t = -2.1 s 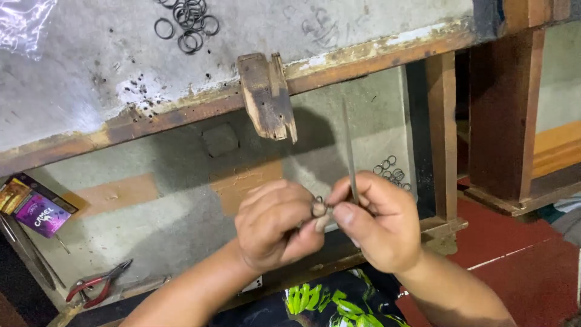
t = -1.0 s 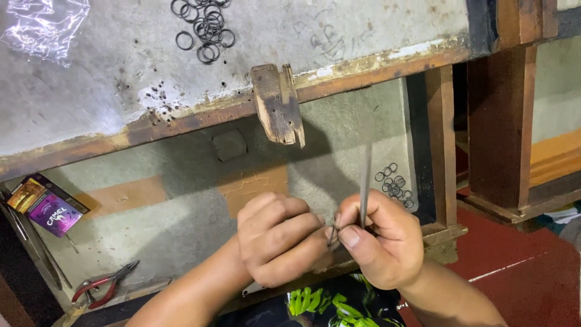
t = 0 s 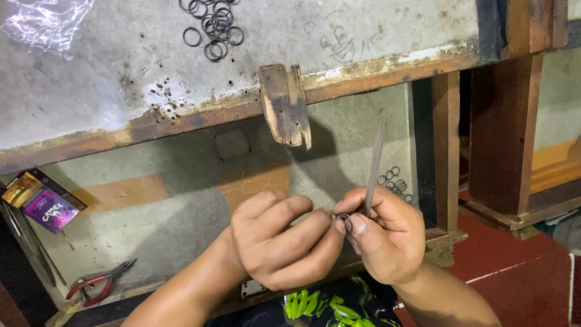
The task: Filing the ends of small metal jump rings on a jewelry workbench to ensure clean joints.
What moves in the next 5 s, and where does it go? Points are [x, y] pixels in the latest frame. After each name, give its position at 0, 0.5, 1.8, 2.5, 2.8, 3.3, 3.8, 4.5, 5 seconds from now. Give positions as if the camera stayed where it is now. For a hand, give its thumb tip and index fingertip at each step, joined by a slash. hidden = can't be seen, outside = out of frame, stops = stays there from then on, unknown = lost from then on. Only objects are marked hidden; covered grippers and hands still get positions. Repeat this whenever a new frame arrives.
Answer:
metal hand file: [373, 173] [376, 202] [325, 134] [316, 139] [310, 137] [323, 154] [302, 133] [313, 140] [339, 158]
small dark metal jump ring: [342, 223] [345, 230] [308, 162] [312, 156] stops
left hand: [332, 235]/[334, 230] [335, 227]/[331, 228] [299, 160]/[310, 176] [305, 150]/[313, 168] [303, 153]/[309, 170] [304, 155]/[307, 168] stops
right hand: [355, 217]/[342, 212] [348, 224]/[340, 215] [347, 162]/[328, 162] [339, 165]/[324, 167] [334, 163]/[321, 167] [342, 180]/[330, 181] [327, 160]/[315, 163] [336, 164]/[326, 168] [355, 180]/[345, 182]

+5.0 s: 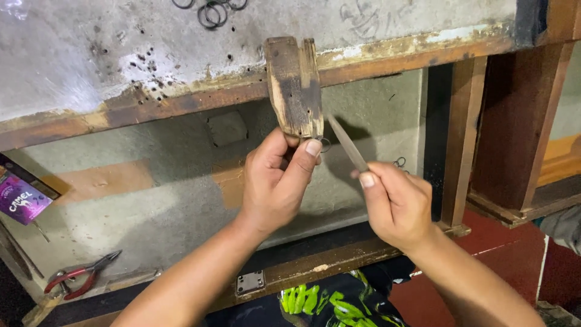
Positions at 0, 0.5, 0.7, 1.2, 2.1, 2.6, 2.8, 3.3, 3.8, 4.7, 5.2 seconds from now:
metal hand file: [349, 147] [312, 118] [332, 143] [321, 128] [316, 132] [355, 141] [326, 131] [350, 147] [342, 143] [401, 219] [401, 226]
small dark metal jump ring: [323, 144] [322, 143] [323, 143] [321, 144] [322, 146] [322, 146] [323, 143] [323, 144] [323, 143] [359, 256] [357, 266]
left hand: [312, 140]/[313, 158] [311, 136]/[316, 154] [311, 138]/[313, 156] [308, 144]/[306, 154] [308, 144]/[308, 158] [312, 140]/[313, 160] [310, 139]/[314, 159] [311, 141]/[311, 160] [310, 140]/[308, 156] [358, 276]/[351, 262] [354, 290]/[351, 274]
right hand: [366, 173]/[353, 174] [341, 148]/[331, 156] [355, 169]/[344, 172] [347, 151]/[339, 152] [342, 151]/[340, 152] [372, 164]/[367, 161] [349, 156]/[344, 157] [367, 171]/[360, 173] [361, 170]/[351, 171] [364, 245]/[356, 235] [365, 250]/[354, 244]

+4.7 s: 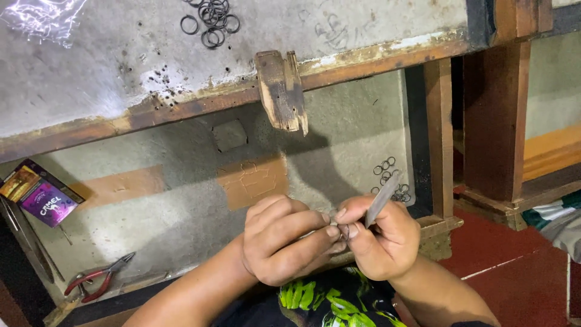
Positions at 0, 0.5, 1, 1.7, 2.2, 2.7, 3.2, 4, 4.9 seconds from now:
metal hand file: [381, 200] [381, 206] [370, 196] [354, 206] [361, 185] [356, 173] [350, 174] [349, 170] [354, 187]
small dark metal jump ring: [344, 232] [342, 240] [338, 238] [316, 217] [320, 208] [326, 208] stops
left hand: [340, 244]/[334, 231] [337, 256]/[334, 241] [319, 256]/[329, 240] [307, 217]/[318, 207] [308, 210]/[316, 204] [321, 220]/[312, 205] [326, 229]/[321, 209] [324, 223]/[316, 203] [324, 224]/[314, 212]
right hand: [350, 225]/[343, 218] [351, 230]/[342, 226] [345, 230]/[336, 222] [324, 226]/[333, 213] [327, 217]/[334, 204] [337, 201]/[328, 197] [337, 204]/[327, 202] [333, 201]/[329, 202] [335, 209]/[325, 201]

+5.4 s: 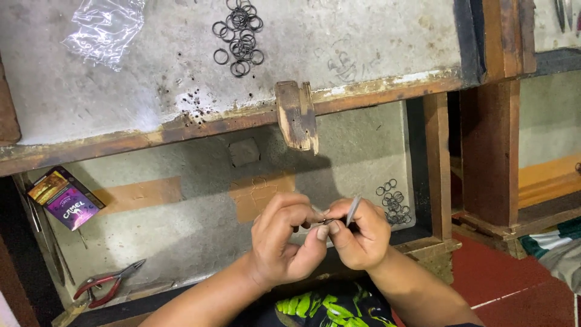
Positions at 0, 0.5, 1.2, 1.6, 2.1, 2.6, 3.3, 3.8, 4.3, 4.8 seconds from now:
metal hand file: [352, 212] [357, 214] [360, 201] [356, 192] [394, 184] [387, 109] [349, 117] [349, 98] stops
left hand: [322, 226]/[315, 215] [332, 236]/[321, 221] [323, 226]/[317, 209] [321, 214]/[322, 210] [315, 189]/[307, 175] [319, 195]/[314, 177] [285, 177]/[287, 160] [236, 62]/[225, 51] [235, 67]/[232, 62] [223, 67]/[222, 64]
right hand: [334, 223]/[330, 215] [337, 225]/[330, 216] [338, 214]/[332, 209] [336, 206]/[329, 201] [406, 212]/[397, 198] [377, 149]/[366, 124] [343, 135]/[337, 132] [346, 124]/[340, 120] stops

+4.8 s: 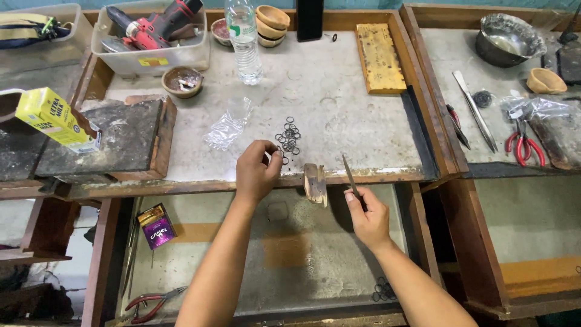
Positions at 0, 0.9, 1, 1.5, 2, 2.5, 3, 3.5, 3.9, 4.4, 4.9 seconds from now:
metal hand file: [350, 178] [348, 209] [349, 209] [350, 215] [338, 226] [339, 236] [341, 223] [334, 225] [330, 224] [319, 227] [319, 237]
small dark metal jump ring: [280, 152] [328, 219] [330, 221] [332, 224] [333, 235] [332, 239] [334, 229] [336, 233] [332, 232] [328, 235] hidden
left hand: [278, 153]/[278, 152] [324, 216]/[325, 215] [325, 218]/[328, 217] [328, 220]/[331, 218] [330, 228]/[331, 231] [331, 232]/[329, 231] [330, 223]/[332, 219] [331, 227]/[336, 227] [329, 226]/[331, 227] [322, 230]/[324, 231] [326, 230]/[326, 233]
right hand: [350, 196]/[346, 194] [333, 226]/[334, 217] [334, 224]/[333, 219] [335, 225]/[338, 222] [331, 232]/[336, 234] [334, 232]/[338, 235] [334, 224]/[340, 226] [334, 226]/[341, 226] [332, 226]/[336, 226] [328, 234]/[328, 229] [333, 231]/[330, 233]

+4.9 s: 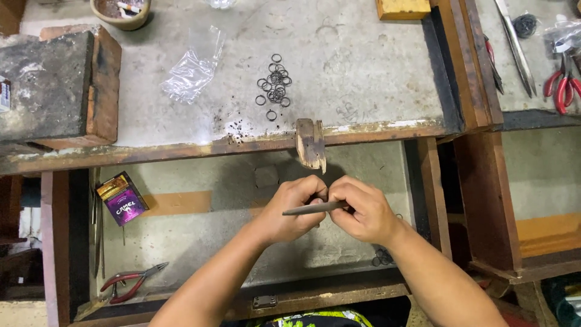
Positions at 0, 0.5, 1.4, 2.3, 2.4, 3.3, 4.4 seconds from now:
metal hand file: [314, 208] [315, 216] [324, 173] [334, 174] [331, 178] [337, 192] [341, 195]
left hand: [322, 200]/[323, 203] [324, 197]/[326, 205] [323, 184]/[329, 188] [320, 181]/[328, 190] [320, 181]/[325, 191] [319, 181]/[322, 191] [325, 178]/[320, 176]
right hand: [331, 201]/[328, 204] [328, 203]/[329, 207] [335, 185]/[337, 184] [356, 210]/[351, 186] [354, 215]/[351, 193] [354, 227]/[353, 208] [352, 230]/[353, 210]

